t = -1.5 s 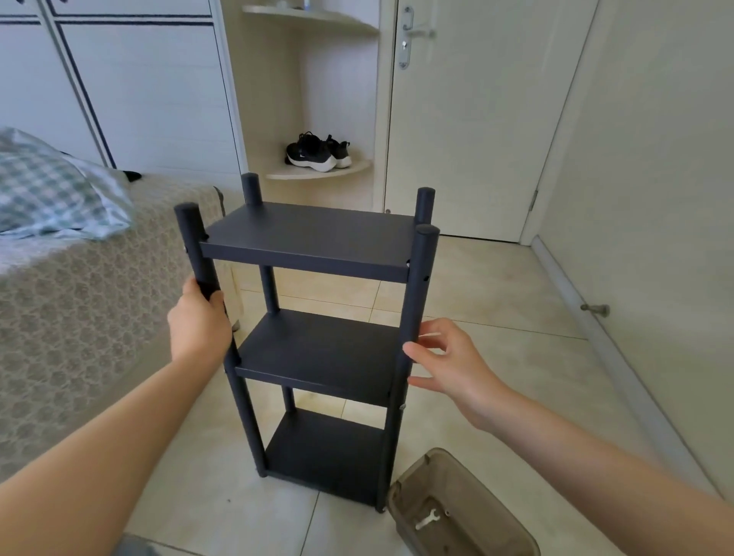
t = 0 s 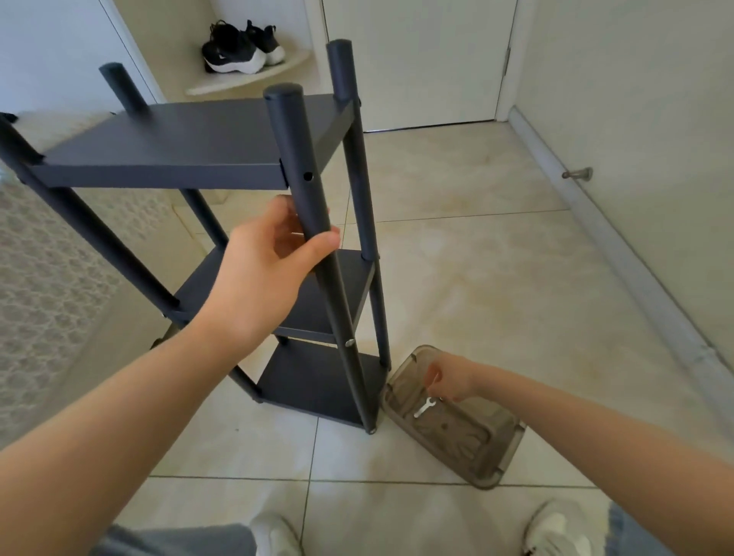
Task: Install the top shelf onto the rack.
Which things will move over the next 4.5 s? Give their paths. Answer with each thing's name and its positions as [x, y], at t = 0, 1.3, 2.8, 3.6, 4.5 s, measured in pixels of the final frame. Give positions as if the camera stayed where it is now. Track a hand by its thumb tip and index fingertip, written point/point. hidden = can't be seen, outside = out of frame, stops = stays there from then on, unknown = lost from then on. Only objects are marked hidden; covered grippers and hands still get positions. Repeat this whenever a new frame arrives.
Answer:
black three-tier rack: [281, 281] [311, 265] [263, 284] [265, 288] [260, 284]
left hand: [336, 234]/[328, 211] [345, 235]/[337, 210] [293, 160]/[315, 179] [302, 161]/[305, 190] [301, 164]/[318, 187]
right hand: [432, 392]/[432, 392] [466, 433]/[469, 444] [358, 204]/[348, 192] [346, 210]/[337, 198] [334, 186]/[334, 185]

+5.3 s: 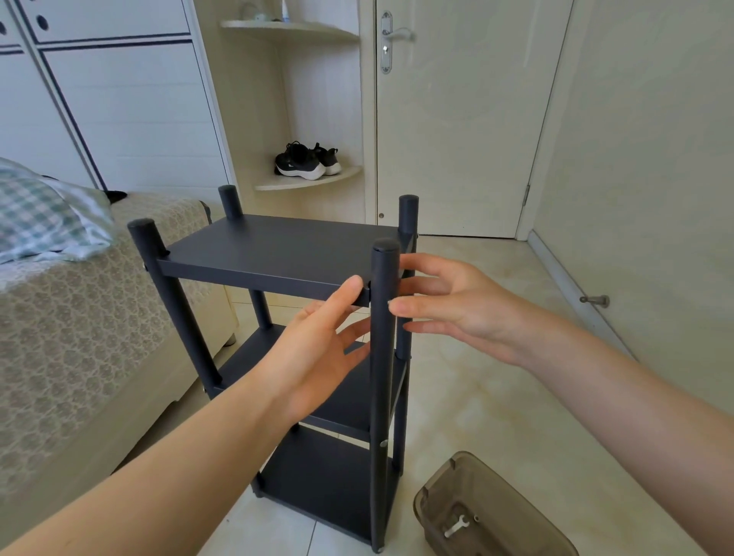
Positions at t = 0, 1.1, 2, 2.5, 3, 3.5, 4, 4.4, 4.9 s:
black three-tier rack: [313, 373] [314, 370] [311, 369] [313, 371] [323, 375] [350, 373] [370, 366] [369, 366] [356, 365]
left hand: [361, 283]/[387, 293] [364, 278]/[390, 288] [394, 284]/[380, 272] [393, 290]/[389, 270] [393, 291]/[376, 273] [389, 288]/[367, 282] [385, 283]/[366, 275] [389, 283]/[372, 275] [399, 281]/[378, 280]
right hand: [386, 308]/[378, 265] [383, 300]/[372, 272] [381, 264]/[366, 279] [395, 279]/[378, 284] [456, 393]/[451, 399] [477, 495]/[474, 499] [476, 519]/[467, 515] [488, 502]/[482, 498] [477, 446]/[466, 443]

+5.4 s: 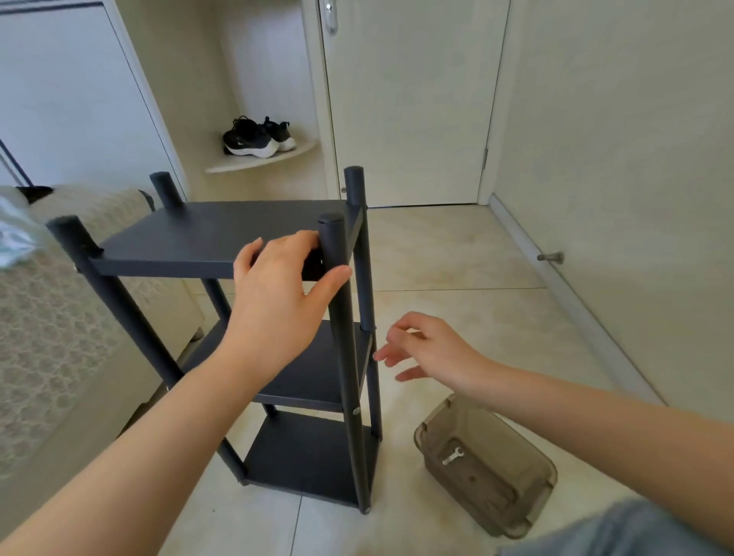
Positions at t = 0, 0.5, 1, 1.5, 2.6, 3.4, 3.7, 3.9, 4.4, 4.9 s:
black three-tier rack: [284, 353] [269, 331] [223, 316] [260, 314] [342, 406] [332, 391] [324, 390] [316, 391] [308, 390] [315, 390]
left hand: [343, 258]/[335, 250] [313, 216]/[315, 215] [207, 166]/[193, 151] [193, 210]/[183, 200] [210, 453]/[206, 452] [233, 454]/[215, 459] [242, 458]/[215, 458] [238, 457]/[215, 458] [234, 467]/[210, 466] [241, 463]/[243, 433]
right hand: [388, 330]/[382, 336] [337, 294]/[327, 303] [282, 237]/[277, 246] [284, 226]/[284, 240] [291, 396]/[296, 405] [246, 368]/[251, 377] [224, 367]/[227, 372] [222, 368]/[223, 372] stops

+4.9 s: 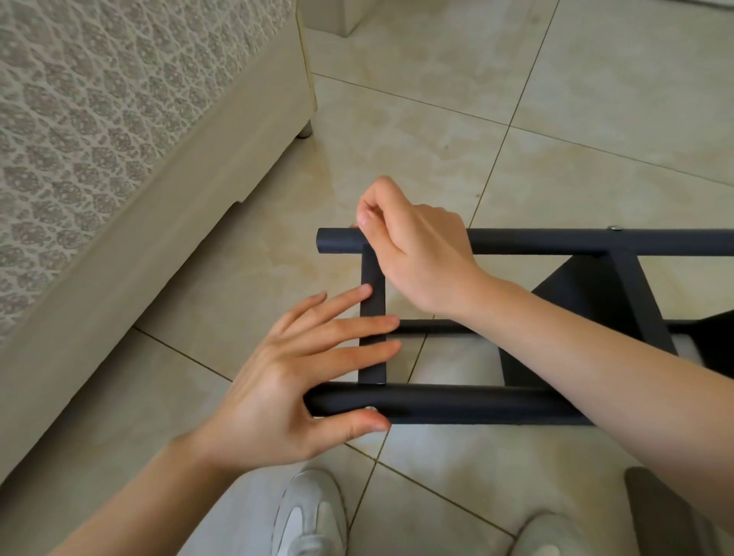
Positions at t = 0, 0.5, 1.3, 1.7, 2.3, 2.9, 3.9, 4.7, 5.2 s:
left hand: [392, 409]/[393, 341] [391, 398]/[386, 337] [390, 385]/[384, 333] [392, 388]/[385, 335] stops
right hand: [364, 208]/[365, 217] [373, 232]/[371, 240] [379, 353]/[370, 359] [375, 368]/[363, 373] [374, 372]/[374, 380] [370, 373]/[372, 386] [370, 370]/[368, 387] [370, 376]/[376, 386] [371, 378]/[371, 390]

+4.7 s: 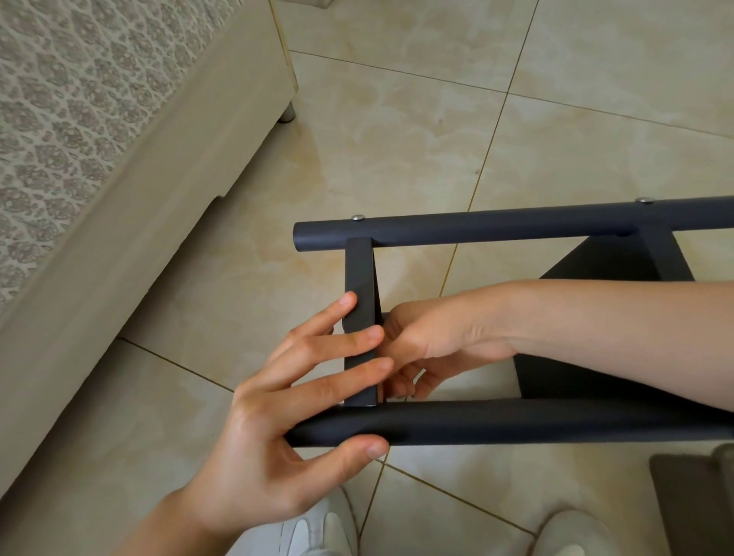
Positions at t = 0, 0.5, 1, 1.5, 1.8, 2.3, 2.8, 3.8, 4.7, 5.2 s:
black three-tier rack: [587, 332] [583, 335] [584, 336] [586, 337] [585, 337] [583, 337] [583, 337] [588, 340] [691, 394] [707, 399]
left hand: [389, 412]/[385, 349] [387, 412]/[378, 350] [387, 415]/[381, 351] [387, 414]/[378, 351] [387, 414]/[381, 353] [386, 414]/[379, 351] [386, 414]/[379, 351] [385, 412]/[379, 350] [375, 423]/[295, 335] [366, 395]/[339, 336]
right hand: [366, 387]/[373, 399] [367, 389]/[368, 402] [365, 387]/[380, 405] [372, 380]/[394, 399] [372, 380]/[388, 403] [372, 389]/[391, 398] [371, 384]/[395, 398] [368, 399]/[376, 405] [504, 413]/[492, 405] [645, 408]/[593, 368]

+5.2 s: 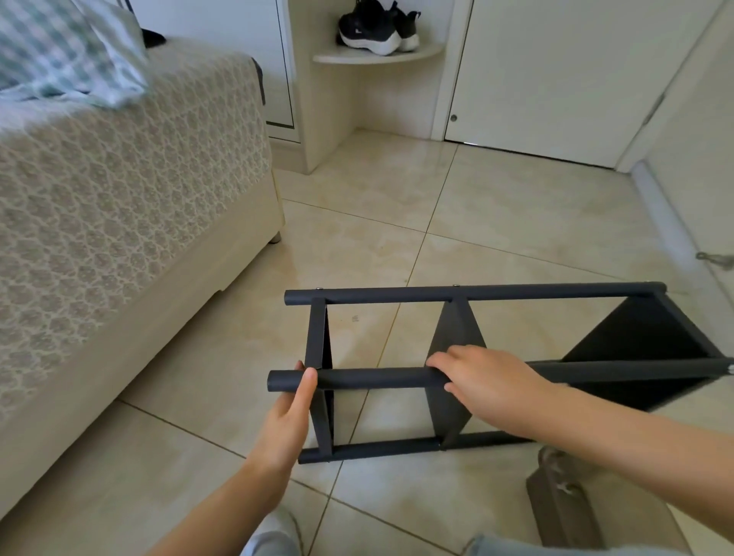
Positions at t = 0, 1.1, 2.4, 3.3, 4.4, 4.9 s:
black three-tier rack: [464, 369] [382, 244] [379, 308] [376, 297] [443, 273] [448, 291]
left hand: [312, 362]/[302, 358] [368, 12]/[357, 1] [434, 214]/[441, 97] [453, 268]/[439, 239] [665, 226]/[661, 202] [505, 243]/[508, 214]
right hand: [446, 379]/[426, 365] [453, 202]/[440, 166] [400, 350]/[399, 325] [511, 239]/[512, 218] [606, 183]/[592, 188] [613, 236]/[594, 233]

